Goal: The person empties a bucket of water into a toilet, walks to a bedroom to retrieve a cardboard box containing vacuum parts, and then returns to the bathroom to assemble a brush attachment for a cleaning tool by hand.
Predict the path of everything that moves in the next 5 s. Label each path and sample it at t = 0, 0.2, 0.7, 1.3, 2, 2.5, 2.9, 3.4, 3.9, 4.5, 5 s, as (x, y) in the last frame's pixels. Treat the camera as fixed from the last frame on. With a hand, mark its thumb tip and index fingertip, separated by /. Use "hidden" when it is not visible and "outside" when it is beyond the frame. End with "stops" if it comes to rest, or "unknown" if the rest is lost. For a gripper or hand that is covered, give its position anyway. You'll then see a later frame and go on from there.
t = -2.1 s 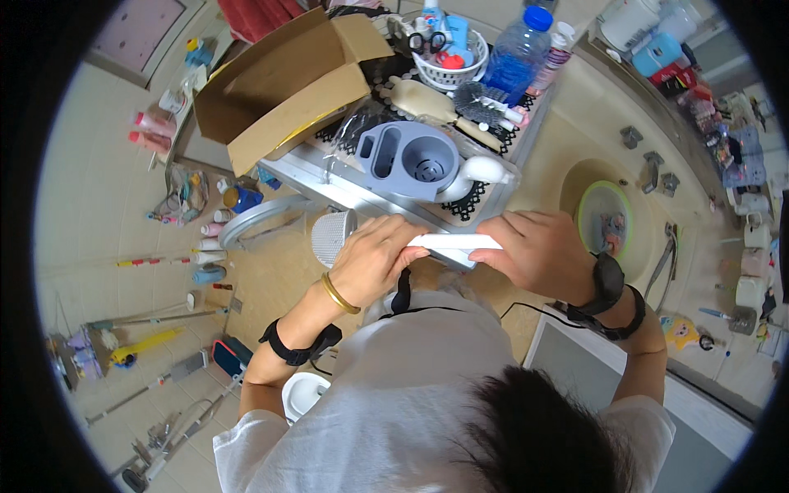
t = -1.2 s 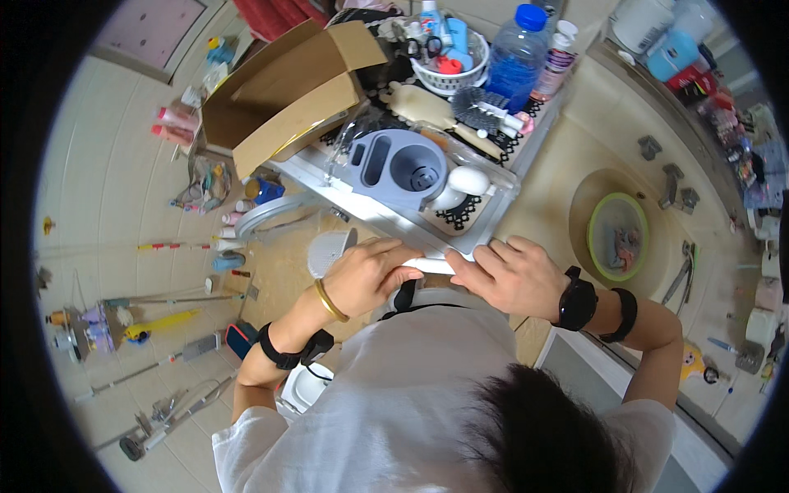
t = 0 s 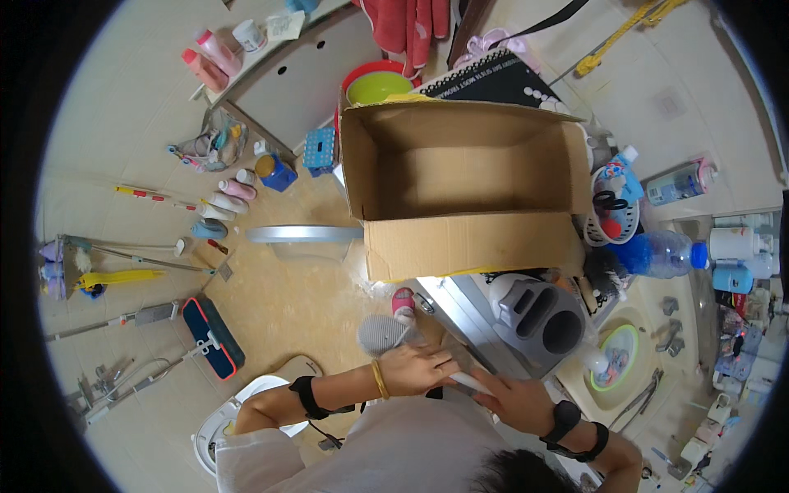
flat grey silicone brush with white handle: (454, 375) (446, 371) (631, 365) (589, 361) (597, 361) stops
round grey bristle brush head: (602, 265) (602, 265) (602, 265) (602, 265) (606, 267) (579, 364) (500, 381) (464, 373) (514, 384) (491, 390) (456, 360)
white handle tube: (626, 302) (626, 302) (626, 302) (626, 302) (626, 302) (626, 302) (593, 259) (630, 325) (583, 416) (575, 419) (583, 419)
left hand: (451, 383)/(454, 367) (442, 380)/(447, 362) (449, 349)/(466, 314) (497, 359)/(522, 323) (521, 379)/(546, 360) (580, 409)/(584, 371) (525, 424)/(524, 387) (489, 404)/(504, 377) (543, 422)/(548, 381) (548, 416)/(537, 378) (507, 383)/(508, 364)
right hand: (482, 397)/(478, 376) (491, 404)/(481, 379) (688, 426)/(693, 418) (600, 351)/(621, 327) (620, 290)/(623, 278) (595, 397)/(593, 386) (603, 279)/(602, 272) (628, 344)/(636, 332) (596, 411)/(607, 409) (580, 422)/(578, 414) (580, 421)/(590, 404)

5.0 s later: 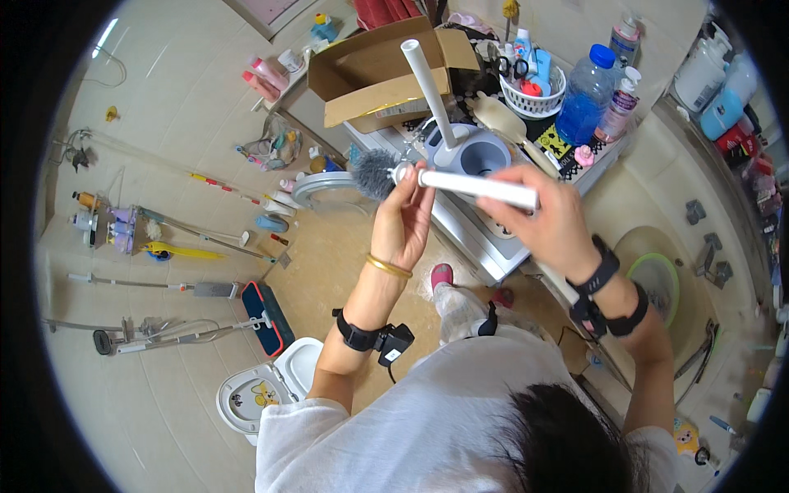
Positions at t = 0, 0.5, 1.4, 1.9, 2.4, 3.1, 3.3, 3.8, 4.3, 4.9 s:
round grey bristle brush head: (377, 174) (414, 154) (406, 189) (428, 193) (421, 180) (445, 152) (488, 151) (484, 153) (479, 161) (480, 161)
white handle tube: (478, 187) (452, 92) (486, 225) (524, 230) (515, 241) (541, 178) (543, 145) (490, 108) (470, 121) (474, 127)
left hand: (407, 175)/(411, 166) (418, 130)/(433, 128) (444, 196)/(440, 187) (464, 200)/(458, 189) (466, 202)/(449, 178) (462, 218)/(420, 173) (442, 209)/(404, 173) (423, 191)/(395, 157) (414, 152)/(390, 117) (407, 158)/(403, 129)
right hand: (486, 202)/(497, 185) (460, 95)/(462, 88) (526, 251)/(521, 216) (539, 250)/(546, 230) (526, 248)/(526, 231) (556, 201)/(553, 177) (573, 156)/(566, 137) (497, 107)/(499, 96) (476, 121)/(468, 107) (556, 152)/(560, 145)

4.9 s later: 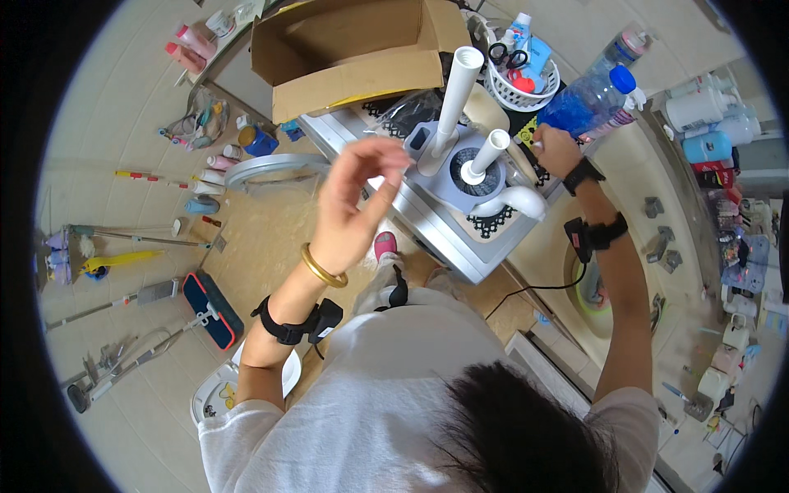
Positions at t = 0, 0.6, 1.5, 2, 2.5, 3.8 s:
white handle tube: (488, 153) (516, 138) (524, 135) (520, 135) (523, 139) (478, 170)
small white end cap: (538, 144) (529, 125) (545, 121) (526, 122) (539, 128) (470, 138)
left hand: (400, 183)/(396, 144) (509, 152)/(518, 119) (519, 151)/(532, 121) (521, 153)/(531, 121) (525, 158)/(534, 132) (432, 166)/(428, 149)
right hand: (533, 148)/(536, 140) (534, 129)/(522, 106) (550, 145)/(566, 113) (533, 141)/(558, 115) (549, 139)/(564, 118) (513, 179)/(516, 175)

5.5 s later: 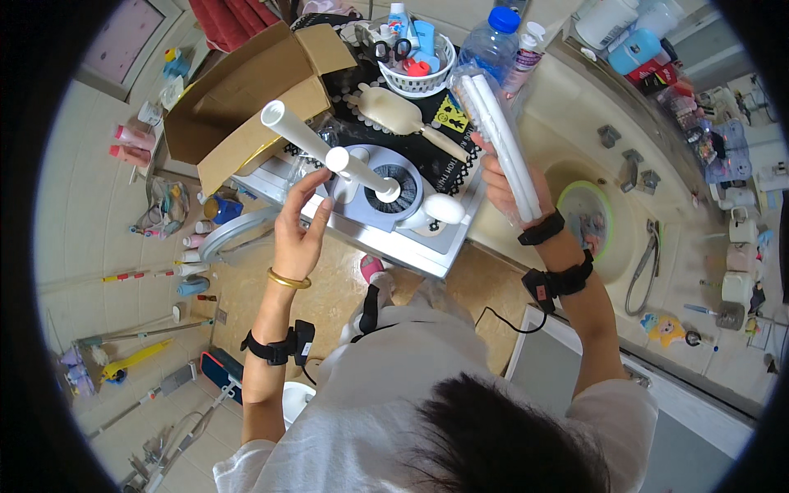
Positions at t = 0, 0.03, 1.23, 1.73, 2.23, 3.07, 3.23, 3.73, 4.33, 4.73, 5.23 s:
plastic-wrapped small brush and white rod: (499, 142) (498, 142) (478, 178) (501, 185) (498, 178) (496, 193) (500, 194) (539, 225) (499, 285) (501, 270) (497, 276)
left hand: (328, 203)/(322, 177) (325, 204)/(319, 177) (483, 206)/(464, 164) (508, 210)/(494, 164) (509, 205)/(487, 157) (522, 194)/(484, 165) (525, 188)/(486, 161) (524, 202)/(490, 208) (538, 251)/(530, 232) (526, 250)/(510, 212) (530, 261)/(503, 192)
right hand: (506, 153)/(474, 137) (505, 150)/(475, 136) (523, 193)/(506, 168) (539, 205)/(526, 192) (535, 215)/(523, 189) (543, 273)/(564, 227) (540, 274)/(551, 255) (582, 240)/(592, 237) (600, 196)/(607, 189) (571, 227)/(560, 209) (542, 239)/(533, 229)

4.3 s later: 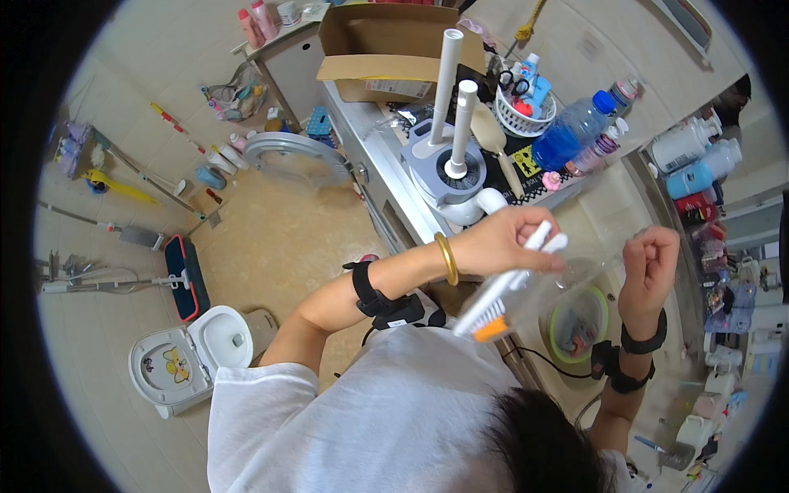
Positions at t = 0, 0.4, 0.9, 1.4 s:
plastic-wrapped small brush and white rod: (512, 283) (519, 272) (512, 277) (526, 265)
left hand: (559, 267)/(558, 252) (547, 266)/(549, 231) (545, 281)/(550, 215) (543, 272)/(550, 212)
right hand: (626, 243)/(633, 241) (594, 259)/(590, 243) (566, 261)/(563, 247) (599, 218)/(588, 210)

